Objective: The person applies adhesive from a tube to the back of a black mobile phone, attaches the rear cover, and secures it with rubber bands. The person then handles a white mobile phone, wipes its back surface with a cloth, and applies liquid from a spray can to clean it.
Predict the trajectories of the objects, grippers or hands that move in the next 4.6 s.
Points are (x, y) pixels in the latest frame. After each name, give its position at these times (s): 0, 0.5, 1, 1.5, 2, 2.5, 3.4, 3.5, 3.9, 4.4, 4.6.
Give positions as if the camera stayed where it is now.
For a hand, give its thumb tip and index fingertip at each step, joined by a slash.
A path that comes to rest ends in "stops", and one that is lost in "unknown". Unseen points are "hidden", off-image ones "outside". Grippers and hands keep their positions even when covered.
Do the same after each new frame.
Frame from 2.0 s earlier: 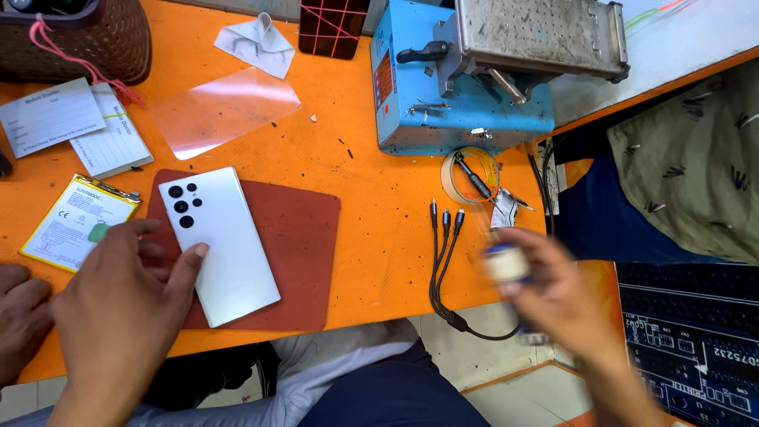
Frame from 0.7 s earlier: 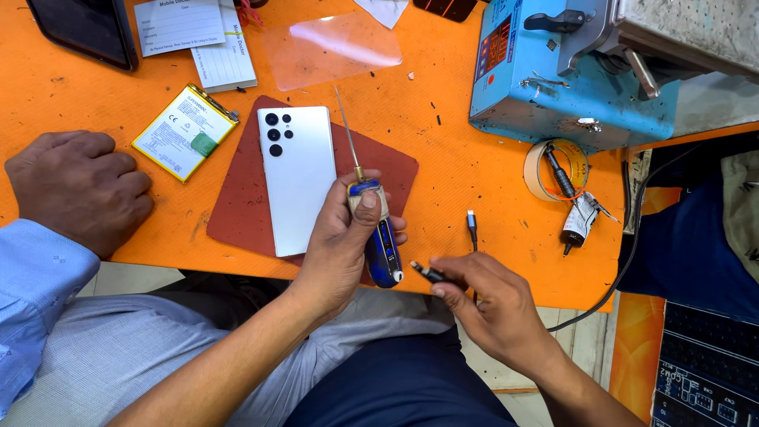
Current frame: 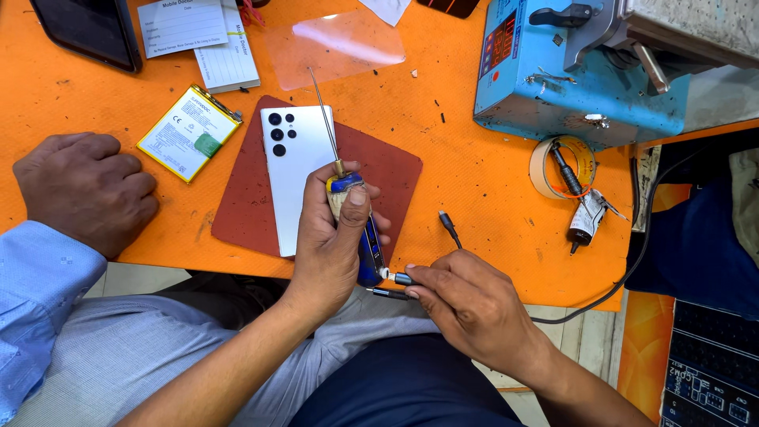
blue rotary tool with metal rod: (358, 225) (359, 224) (359, 228) (391, 243) (419, 238) (425, 246) (627, 209) (628, 196) (613, 179) (619, 189) (619, 189)
black multi-head charging cable: (457, 285) (452, 284) (443, 298) (507, 339) (525, 346) (529, 354) (672, 291) (667, 284) (683, 284) (619, 292) (619, 292)
crumpled adhesive tube: (586, 218) (586, 218) (586, 218) (586, 218) (586, 218) (586, 218) (586, 218) (586, 218) (586, 218) (586, 218) (577, 200)
left hand: (358, 190)/(357, 168) (369, 194)/(361, 169) (392, 207)/(370, 187) (412, 236)/(401, 197) (393, 225)/(383, 207) (384, 220)/(386, 223) (364, 225)/(367, 230) (360, 224)/(363, 230) (349, 221)/(351, 225) (337, 214)/(345, 224) (333, 212)/(349, 229)
right hand: (410, 295)/(412, 273) (408, 295)/(401, 272) (412, 318)/(410, 282) (408, 278)/(386, 258) (426, 272)/(414, 242) (434, 280)/(415, 241) (618, 231)/(618, 212) (619, 217)/(619, 200) (615, 196)/(627, 179) (546, 223)/(579, 207) (546, 213)/(577, 205)

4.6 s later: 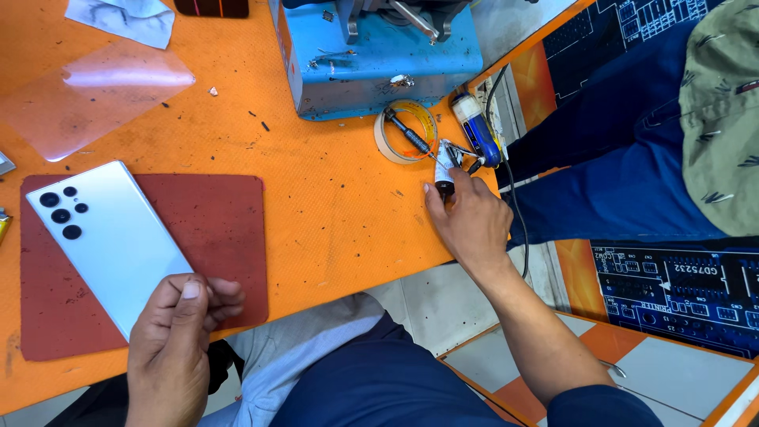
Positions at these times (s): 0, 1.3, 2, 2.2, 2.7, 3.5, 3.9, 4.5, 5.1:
crumpled adhesive tube: (446, 167) (422, 161) (432, 159) (331, 201) (62, 139) outside stops
black precision screwdriver: (410, 134) hidden (415, 158) (325, 212) (59, 276) (105, 222) (49, 70) outside hidden
small orange rubber band: hidden hidden (398, 188) (309, 250) (211, 259) outside outside stops
left hand: (191, 284)/(223, 291) (216, 299)/(250, 328) (3, 262)/outside (84, 251)/(86, 228) outside/(54, 243) (95, 266)/(129, 275) outside outside outside
right hand: (427, 188)/(453, 169) (433, 182)/(441, 161) (413, 186)/(432, 155) (338, 233)/(334, 190) (120, 167)/(140, 147) (59, 175)/(70, 179) outside outside (60, 253)/outside

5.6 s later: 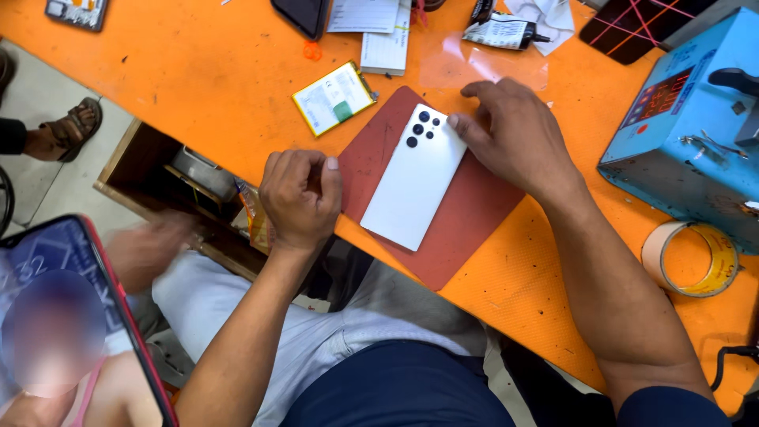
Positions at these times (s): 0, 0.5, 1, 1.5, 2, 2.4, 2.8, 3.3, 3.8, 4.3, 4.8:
white smartphone: (415, 177) (424, 179) (425, 183) (429, 185) (394, 180) (395, 179) (403, 185) (415, 190) (416, 169) stops
clear plastic sheet: (489, 65) (476, 68) (495, 107) (513, 147) (532, 187) (566, 137) (550, 247) (518, 337) (535, 242) (538, 173) (519, 212)
left hand: (332, 159)/(323, 168) (421, 242)/(373, 189) (427, 245)/(377, 193) (411, 216)/(393, 200) (400, 213)/(388, 196) (406, 214)/(395, 193) (411, 221)/(406, 198) (428, 243)/(408, 246) (234, 221)/(243, 229) (251, 185)/(266, 184) (271, 165)/(284, 162)
right hand: (456, 126)/(472, 92) (430, 104)/(453, 27) (440, 103)/(452, 80) (505, 166)/(518, 160) (508, 223)/(545, 170) (586, 144)/(571, 132) (576, 258)/(546, 256) (572, 362)/(526, 343) (550, 207)/(570, 164) (569, 196)/(564, 185) (538, 207)/(544, 194)

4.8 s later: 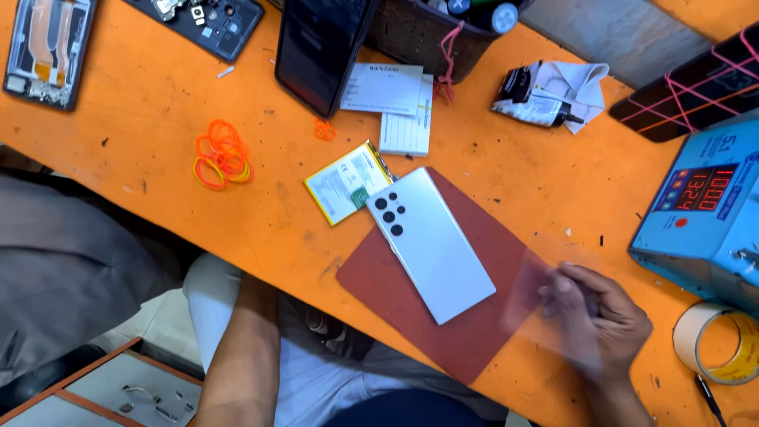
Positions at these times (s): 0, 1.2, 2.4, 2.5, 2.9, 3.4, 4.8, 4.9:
white smartphone: (432, 246) (443, 271) (445, 260) stops
clear plastic sheet: (551, 306) (603, 260) (605, 321) (612, 316) (631, 341) (637, 338) (579, 297) (569, 281)
left hand: (262, 192)/(275, 187) (433, 332)/(487, 247) (437, 314)/(473, 229) (438, 317)/(470, 231) (440, 318)/(472, 227) (442, 321)/(470, 229) (437, 318)/(469, 224) (436, 318)/(467, 223)
right hand: (560, 281)/(565, 264) (536, 306)/(528, 280) (532, 321)/(527, 310) (534, 321)/(529, 308) (531, 320)/(531, 306) (536, 315)/(536, 305) (526, 300)/(521, 295) (526, 297)/(522, 294)

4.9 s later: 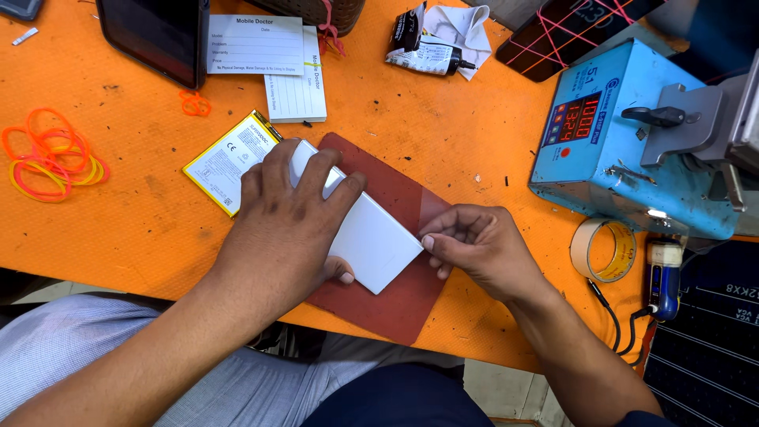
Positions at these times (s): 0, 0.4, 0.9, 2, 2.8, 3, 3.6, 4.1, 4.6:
white smartphone: (349, 218) (350, 219) (349, 227) (334, 219) (316, 238) (310, 234) (290, 197) (252, 233) (199, 248)
clear plastic sheet: (463, 213) (432, 193) (403, 160) (406, 165) (387, 157) (381, 152) (386, 216) (391, 215) (387, 205)
yellow spray can: hidden hidden hidden outside (609, 285) (609, 285) (609, 285) (609, 285) (594, 305)
left hand: (345, 284)/(352, 178) (342, 282)/(355, 173) (342, 285)/(354, 178) (323, 276)/(335, 164) (302, 215)/(299, 181) (292, 204)/(300, 171) (235, 166)/(321, 148) (84, 162)/(294, 166) outside/(245, 170)
right hand: (428, 239)/(425, 237) (419, 233)/(420, 234) (412, 239)/(415, 238) outside (415, 352)/(436, 327) (347, 287)/(349, 238) (333, 257)/(341, 224) (527, 375)/outside (562, 287)/outside

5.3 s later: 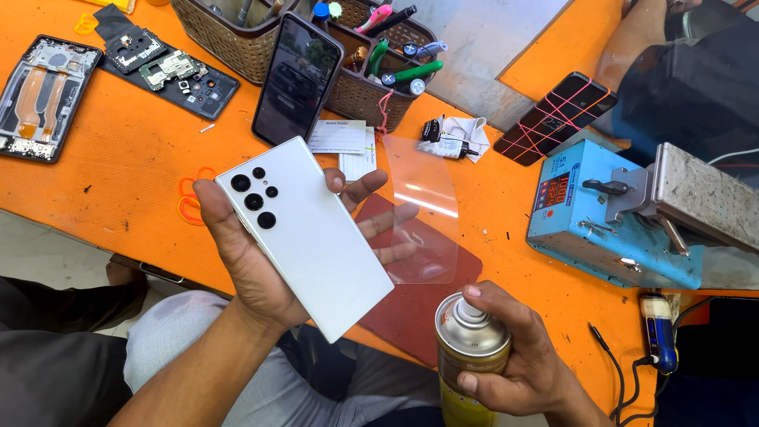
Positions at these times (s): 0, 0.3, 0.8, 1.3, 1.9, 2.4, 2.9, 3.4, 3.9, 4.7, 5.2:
white smartphone: (305, 237) (303, 238) (305, 238) (305, 236) (309, 238) (322, 240) (350, 236) (357, 245) stops
clear plastic sheet: (422, 211) (422, 208) (423, 213) (421, 210) (423, 213) (435, 210) (439, 232) (437, 231) (441, 225) (441, 242) (426, 223)
yellow spray can: (471, 362) (472, 359) (467, 359) (481, 350) (533, 188) (540, 175) stops
left hand: (189, 191)/(332, 193) (188, 192)/(329, 189) (194, 190)/(332, 189) (195, 190)/(328, 188) (198, 191)/(334, 191) (221, 192)/(351, 186) (281, 199)/(367, 182) (295, 203)/(368, 186) stops
right hand: (463, 378)/(470, 297) (465, 373)/(476, 290) (462, 369)/(470, 288) (470, 350)/(489, 279) (526, 191)/(627, 160) (458, 262)/(435, 241) (417, 271)/(414, 261) (424, 273)/(422, 272) (421, 273)/(421, 270) (425, 276)/(423, 271) (419, 283)/(420, 279)

